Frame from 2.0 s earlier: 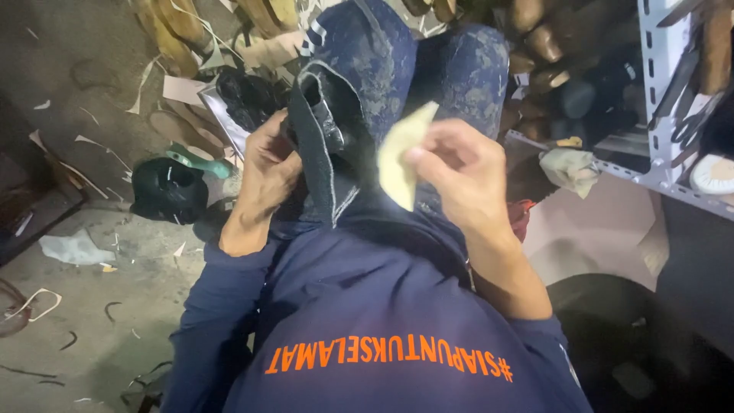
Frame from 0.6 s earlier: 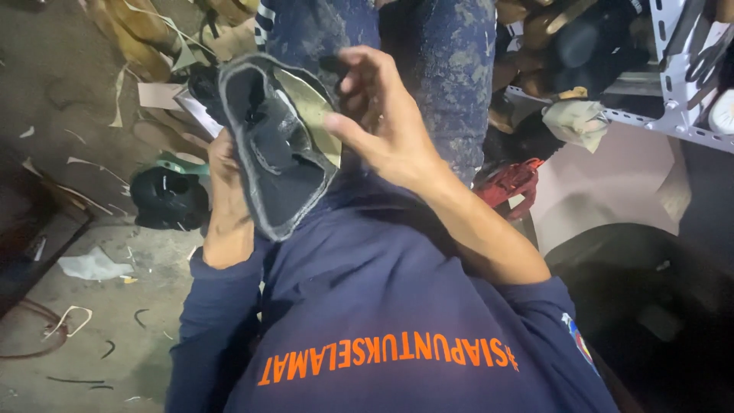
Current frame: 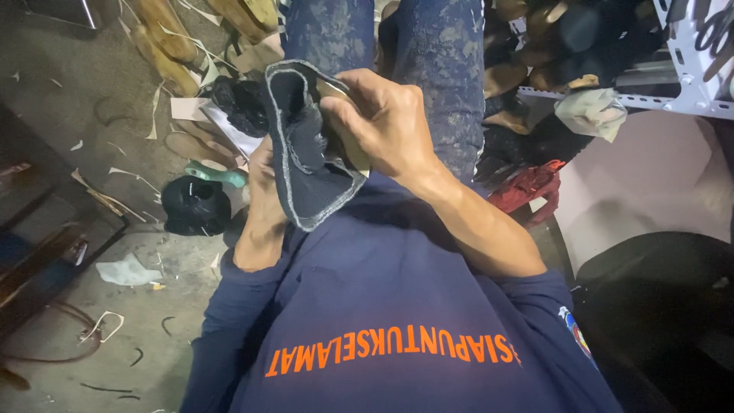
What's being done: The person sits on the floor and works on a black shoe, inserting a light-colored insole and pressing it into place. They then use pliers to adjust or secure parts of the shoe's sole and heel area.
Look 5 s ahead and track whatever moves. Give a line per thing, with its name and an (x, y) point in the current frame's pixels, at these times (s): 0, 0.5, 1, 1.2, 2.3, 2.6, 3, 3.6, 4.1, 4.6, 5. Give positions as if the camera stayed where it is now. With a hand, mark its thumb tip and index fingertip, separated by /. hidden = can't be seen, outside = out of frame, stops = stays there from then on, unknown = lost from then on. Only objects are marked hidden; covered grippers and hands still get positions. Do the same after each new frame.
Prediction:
black shoe upper: (307, 149) (320, 168) (338, 207) (333, 204) (344, 184) (343, 156) (356, 191) (338, 184) (338, 199) (325, 194) (320, 188)
cream heel insert: (342, 124) (344, 136) (355, 147) (350, 140) (353, 132) (347, 117) (352, 135) (360, 162) hidden hidden hidden
left hand: (311, 162)/(304, 148) (306, 178)/(303, 161) (320, 195)/(316, 164) (310, 181)/(307, 158) (322, 176)/(319, 158) (316, 162)/(287, 115) (327, 161)/(316, 143) (301, 170)/(310, 119) (311, 171)/(323, 131) (303, 157)/(321, 166) (313, 147)/(328, 158)
right hand: (326, 100)/(331, 86) (386, 120)/(374, 71) (343, 164)/(359, 167) (347, 157)/(360, 169) (370, 152)/(363, 135) (372, 168)/(365, 160) (377, 182)/(374, 180) (399, 146)/(399, 116) (355, 153)/(360, 141) (356, 148)/(364, 146) (334, 144)/(351, 134)

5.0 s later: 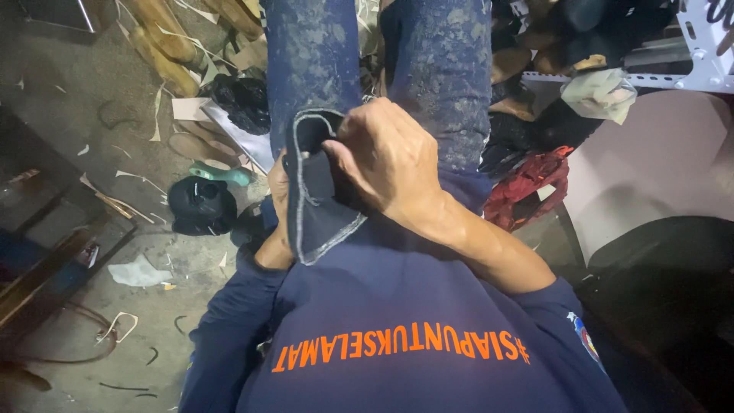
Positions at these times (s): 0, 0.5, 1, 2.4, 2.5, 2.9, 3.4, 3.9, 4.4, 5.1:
black shoe upper: (319, 186) (314, 183) (313, 187) (338, 204) (340, 207) (345, 206) (322, 196) (317, 201) (316, 192) (342, 208)
left hand: (311, 145)/(326, 156) (295, 150)/(303, 153) (323, 153)/(327, 149) (336, 182)/(309, 146) (343, 186)/(311, 146) (318, 159)/(306, 140) (307, 173)/(324, 140) (301, 170)/(312, 181) (317, 165)/(304, 193) (345, 176)/(327, 134)
right hand: (330, 141)/(347, 130) (335, 145)/(345, 133) (332, 138)/(347, 132) (350, 199)/(343, 148) (341, 196)/(343, 141) (336, 154)/(344, 135) (332, 177)/(322, 168) (342, 151)/(334, 159) (340, 154)/(367, 95) (332, 149)/(328, 140)

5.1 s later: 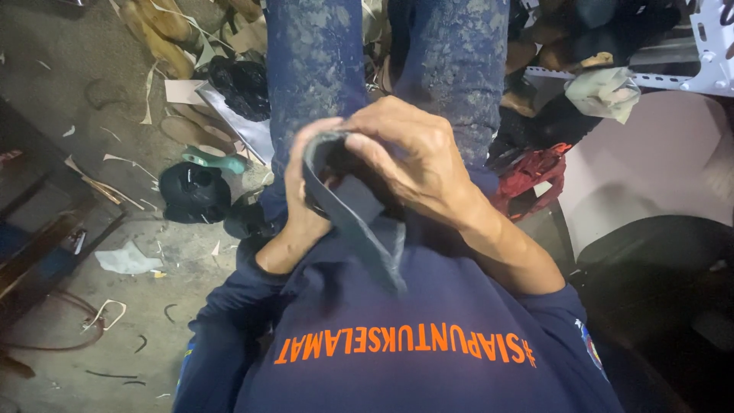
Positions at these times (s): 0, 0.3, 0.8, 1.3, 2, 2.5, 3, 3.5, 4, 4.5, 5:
black shoe upper: (353, 201) (357, 204) (347, 208) (340, 202) (338, 201) (339, 198) (350, 213) (346, 198) (337, 206) (346, 213) (347, 202)
left hand: (355, 167)/(337, 123) (341, 155)/(328, 137) (317, 157)/(313, 140) (319, 148)/(306, 132) (324, 148)/(299, 131) (323, 147)/(304, 134) (332, 151)/(317, 142) (332, 147)/(322, 128) (334, 150)/(326, 135) (327, 158)/(319, 143) (322, 143)/(321, 140)
right hand: (349, 139)/(345, 129) (411, 120)/(410, 107) (345, 152)/(363, 133) (348, 166)/(348, 140) (340, 162)/(354, 132) (339, 158)/(346, 145) (334, 145)/(339, 128) (350, 159)/(370, 132) (355, 170)/(349, 172) (364, 167)/(359, 172) (357, 153)/(370, 110)

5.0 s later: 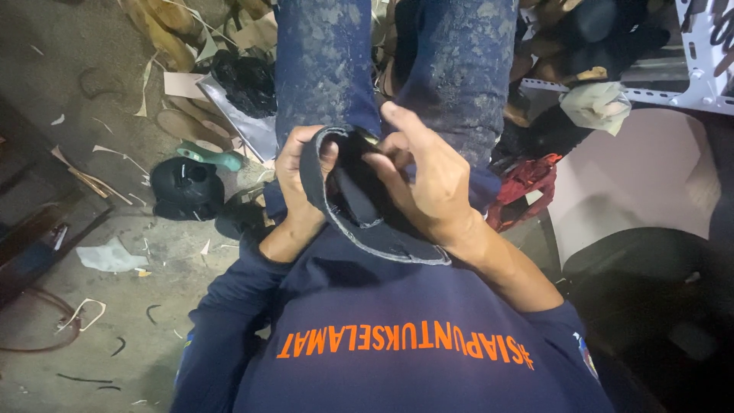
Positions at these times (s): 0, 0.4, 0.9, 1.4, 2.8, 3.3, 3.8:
black shoe upper: (358, 197) (353, 192) (362, 199) (352, 191) (335, 225) (374, 211) (425, 181)
left hand: (334, 138)/(332, 135) (323, 136)/(320, 133) (324, 143)/(332, 139) (344, 127)/(332, 132) (369, 154)/(361, 144) (369, 151)/(368, 148) (365, 138)/(387, 125)
right hand: (372, 148)/(390, 105) (372, 158)/(390, 120) (378, 152)/(378, 135) (362, 170)/(372, 143) (397, 177)/(414, 156) (393, 162)/(397, 126) (464, 150)/(457, 155)

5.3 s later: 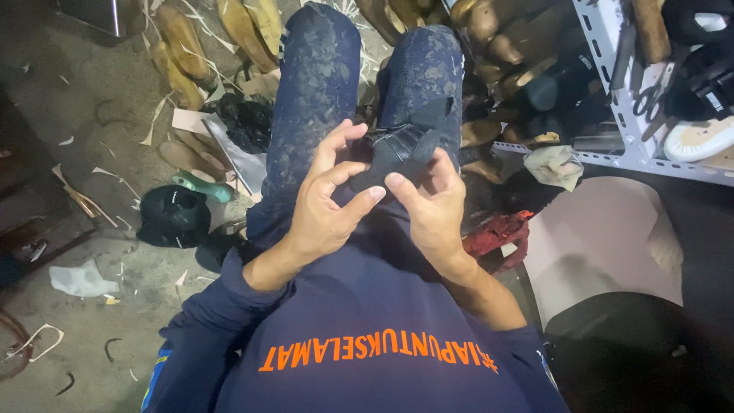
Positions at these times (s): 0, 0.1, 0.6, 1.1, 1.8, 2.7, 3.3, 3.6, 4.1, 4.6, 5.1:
black shoe upper: (401, 149) (400, 148) (359, 137) (350, 162) (370, 139) (355, 146) (341, 154) (329, 158) (363, 139) (372, 155) (372, 155)
shiny metal tray: (239, 151) (239, 151) (239, 151) (239, 151) (239, 151) (239, 151) (239, 151) (239, 151) (239, 151) (239, 151) (281, 127)
black plastic bag: (245, 122) (245, 122) (245, 122) (245, 122) (245, 122) (245, 122) (245, 122) (245, 122) (245, 122) (245, 122) (281, 105)
left hand: (382, 188)/(373, 181) (379, 187)/(369, 181) (338, 114)/(342, 89) (322, 110)/(330, 119) (337, 155)/(332, 133) (327, 147)/(329, 155) (315, 147)/(318, 148) (298, 144)/(304, 141) (312, 119)/(322, 105) (192, 132)/(155, 128) (272, 132)/(252, 123)
right hand: (387, 176)/(403, 153) (390, 173)/(400, 157) (361, 192)/(352, 186) (357, 139)/(356, 123) (354, 158)/(351, 151) (343, 134)/(345, 130) (336, 127)/(337, 128) (341, 144)/(348, 114) (362, 178)/(380, 196) (466, 117)/(460, 112) (498, 122)/(496, 117)

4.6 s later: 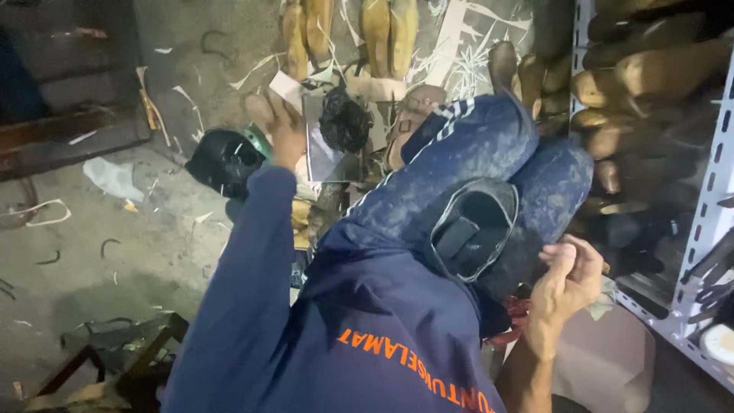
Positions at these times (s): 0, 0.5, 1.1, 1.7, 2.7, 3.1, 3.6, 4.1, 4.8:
shiny metal tray: (330, 140) (370, 134) (382, 52) (622, 249) (543, 205) (559, 192) (539, 185) (547, 193) (544, 181)
black plastic bag: (344, 120) (382, 118) (433, 55) (689, 315) (593, 167) (582, 163) (559, 154) (566, 166) (537, 138)
cream heel insert: hidden hidden hidden hidden (603, 256) (601, 243) (583, 236) (599, 238) (689, 292)
left hand: (295, 107)/(265, 89) (358, 133)/(342, 114) (361, 60)/(299, 11) (642, 316)/(726, 272) (501, 190)/(554, 155) (500, 254)/(563, 224) (476, 248)/(541, 221) (505, 240)/(558, 235) (470, 233)/(545, 226)
right hand: (573, 247)/(569, 238) (587, 253)/(585, 245) (590, 250)/(567, 240) (573, 262)/(547, 280) (560, 252)/(620, 257) (562, 248)/(620, 237) (575, 255)/(622, 242) (568, 235)/(618, 228) (688, 339)/outside

